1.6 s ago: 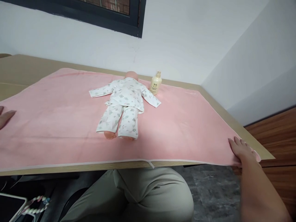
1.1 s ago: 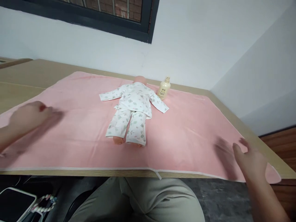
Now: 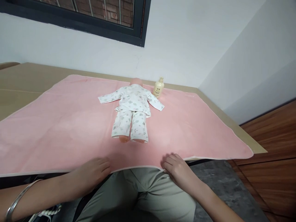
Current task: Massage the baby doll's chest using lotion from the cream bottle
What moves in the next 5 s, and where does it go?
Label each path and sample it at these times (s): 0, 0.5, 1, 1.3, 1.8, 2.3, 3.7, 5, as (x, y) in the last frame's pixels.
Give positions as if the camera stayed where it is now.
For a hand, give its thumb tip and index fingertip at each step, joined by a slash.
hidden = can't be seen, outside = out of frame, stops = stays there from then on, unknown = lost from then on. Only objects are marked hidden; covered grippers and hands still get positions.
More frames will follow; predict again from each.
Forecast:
baby doll in white patterned pajamas: (133, 106) (133, 106) (135, 105) (134, 102) (136, 115) stops
cream lotion pump bottle: (158, 88) (158, 88) (158, 88) (158, 88) (158, 88) (158, 88) (165, 95) (163, 91)
pink mat with white trim: (133, 118) (135, 112) stops
right hand: (165, 166)/(164, 169) (179, 147)/(173, 143) (141, 100)/(146, 99) (138, 99)/(141, 96) (140, 114)/(143, 106) (162, 88)/(168, 85) (164, 98)/(168, 89) (165, 90)/(165, 88)

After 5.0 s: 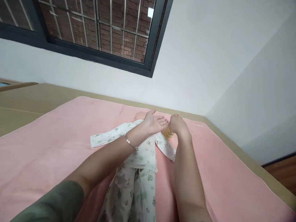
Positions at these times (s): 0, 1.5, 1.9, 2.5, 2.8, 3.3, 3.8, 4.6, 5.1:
left hand: (157, 110)/(164, 116) (121, 119)/(135, 111) unknown
right hand: (172, 122)/(172, 119) (102, 193)/(153, 127) (153, 123)/(154, 102) (140, 125)/(143, 122) (138, 128)/(137, 123) (143, 126)/(147, 128) (144, 124)/(146, 129) (143, 128)/(144, 130) (143, 125)/(144, 129)

